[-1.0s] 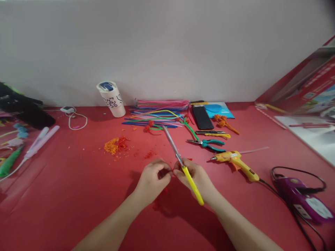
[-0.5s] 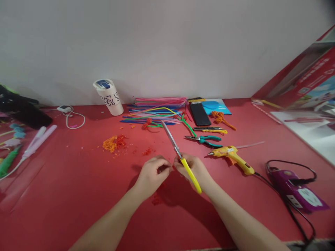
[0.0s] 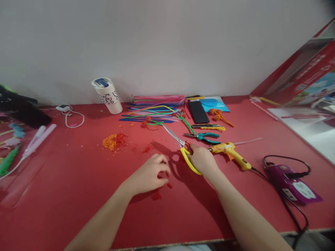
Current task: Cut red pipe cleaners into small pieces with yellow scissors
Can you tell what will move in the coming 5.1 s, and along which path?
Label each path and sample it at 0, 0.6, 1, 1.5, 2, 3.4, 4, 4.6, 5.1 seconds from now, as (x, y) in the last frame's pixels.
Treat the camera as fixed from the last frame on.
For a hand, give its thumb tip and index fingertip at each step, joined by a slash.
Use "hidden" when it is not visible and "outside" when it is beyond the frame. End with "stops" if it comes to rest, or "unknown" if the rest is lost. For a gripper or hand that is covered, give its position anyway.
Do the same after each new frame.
yellow-handled scissors: (184, 147) (179, 153) (178, 155) (174, 156) (170, 160) (170, 162) (179, 148) (175, 151) (170, 158)
small red pipe cleaner piece: (164, 175) (170, 162) (170, 162) (161, 154) (148, 145) (146, 145) (165, 157) (168, 160) (150, 145)
left hand: (167, 178)/(170, 179) (169, 166)/(169, 164) (169, 164)/(168, 161) (162, 156)/(162, 156) (147, 146)/(148, 147) (147, 146)/(147, 147) (164, 158)/(165, 161) (168, 164)/(168, 164) (151, 147)/(152, 148)
right hand: (188, 153)/(188, 152) (177, 159)/(177, 160) (172, 163)/(174, 163) (171, 163)/(178, 163) (168, 166)/(176, 164) (169, 167)/(178, 167) (169, 156)/(169, 157) (170, 160)/(174, 161) (168, 165)/(176, 164)

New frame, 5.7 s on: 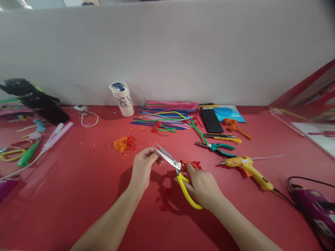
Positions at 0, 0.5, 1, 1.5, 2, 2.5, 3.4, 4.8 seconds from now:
yellow-handled scissors: (179, 169) (179, 170) (181, 168) (192, 157) (186, 162) (179, 169) (179, 170) (187, 160)
small red pipe cleaner piece: (158, 151) (158, 151) (159, 149) (180, 170) (177, 166) (159, 152) (158, 151) (180, 170)
left hand: (159, 152)/(160, 154) (159, 152)/(160, 153) (160, 152)/(161, 154) (180, 173)/(181, 176) (176, 167)/(175, 167) (160, 153)/(161, 154) (159, 152)/(160, 154) (180, 173)/(179, 173)
right hand: (179, 176)/(187, 175) (178, 177)/(187, 176) (180, 174)/(189, 177) (182, 166)/(181, 168) (180, 171)/(187, 173) (176, 179)/(186, 176) (179, 176)/(188, 177) (181, 169)/(186, 172)

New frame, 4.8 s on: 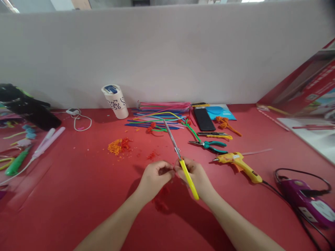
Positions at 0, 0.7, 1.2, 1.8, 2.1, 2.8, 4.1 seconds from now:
yellow-handled scissors: (181, 159) (173, 168) (174, 169) (174, 170) (175, 168) (183, 157) (192, 155)
small red pipe cleaner piece: (174, 169) (153, 152) (152, 151) (152, 151) (152, 151) (173, 170) hidden
left hand: (174, 172)/(173, 172) (154, 154)/(154, 154) (153, 153)/(154, 155) (153, 153)/(154, 153) (153, 152)/(154, 154) (174, 172)/(175, 175) (164, 186)/(169, 190)
right hand: (175, 168)/(180, 171) (173, 179)/(181, 175) (174, 175)/(183, 175) (173, 176)/(183, 175) (175, 175)/(184, 176) (174, 166)/(174, 168) (197, 165)/(196, 164)

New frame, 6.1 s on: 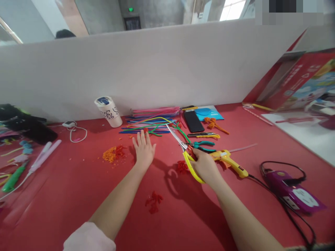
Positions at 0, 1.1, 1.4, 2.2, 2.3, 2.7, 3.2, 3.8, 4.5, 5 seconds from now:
yellow-handled scissors: (186, 151) (182, 153) (181, 154) (168, 164) (164, 164) (162, 164) (163, 173) stops
small red pipe cleaner piece: hidden hidden (147, 201) (158, 171) (159, 172) (158, 172) (144, 161) (139, 160) stops
left hand: (154, 145)/(146, 133) (147, 170)/(156, 167) (144, 200)/(145, 201) (158, 171)/(156, 166) (158, 174)/(154, 167) (157, 174)/(157, 174) (143, 162)/(142, 161) (140, 161)/(140, 160) stops
right hand: (190, 159)/(193, 160) (185, 160)/(188, 162) (184, 161)/(187, 162) (166, 172)/(170, 174) (161, 172)/(165, 174) (159, 173)/(163, 174) (160, 180)/(169, 177) (163, 181)/(172, 178) stops

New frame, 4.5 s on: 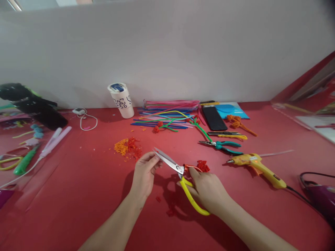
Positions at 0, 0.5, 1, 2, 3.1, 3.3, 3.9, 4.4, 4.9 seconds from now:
yellow-handled scissors: (183, 174) (182, 173) (195, 162) (183, 172) (182, 173) (182, 173) (194, 162) (187, 165) (181, 172)
small red pipe cleaner piece: (158, 155) (158, 154) (182, 174) (158, 154) (157, 154) (157, 154) (180, 171) (180, 175) (159, 156)
left hand: (159, 157)/(158, 156) (159, 156)/(159, 155) (182, 177)/(183, 178) (158, 156)/(159, 156) (158, 156)/(159, 154) (158, 156)/(158, 154) (179, 172)/(181, 173) (181, 178)/(182, 177) (160, 158)/(160, 157)
right hand: (183, 181)/(191, 179) (184, 180)/(192, 180) (183, 170)/(184, 171) (183, 180)/(191, 178) (182, 178)/(191, 178) (183, 179)/(191, 178) (183, 171)/(183, 171) (182, 175)/(187, 176) (181, 180)/(188, 175)

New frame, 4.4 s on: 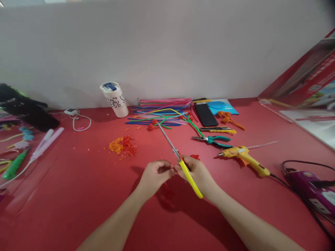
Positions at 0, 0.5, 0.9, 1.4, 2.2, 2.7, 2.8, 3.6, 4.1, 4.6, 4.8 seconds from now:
yellow-handled scissors: (180, 160) (175, 166) (176, 167) (176, 168) (175, 168) (185, 157) (188, 155) (180, 160) (180, 161) (176, 167) (176, 168)
small red pipe cleaner piece: (173, 169) (153, 152) (151, 151) (150, 150) (150, 150) (168, 161) (174, 165) (172, 170) (172, 166) (153, 151) (151, 151)
left hand: (175, 172)/(175, 171) (154, 154)/(153, 153) (152, 152)/(152, 152) (152, 152)/(152, 152) (152, 152)/(152, 152) (167, 162)/(167, 163) (173, 168)/(173, 169) (168, 166)/(169, 174) (173, 168)/(172, 168) (155, 154)/(153, 153) (153, 152)/(151, 152)

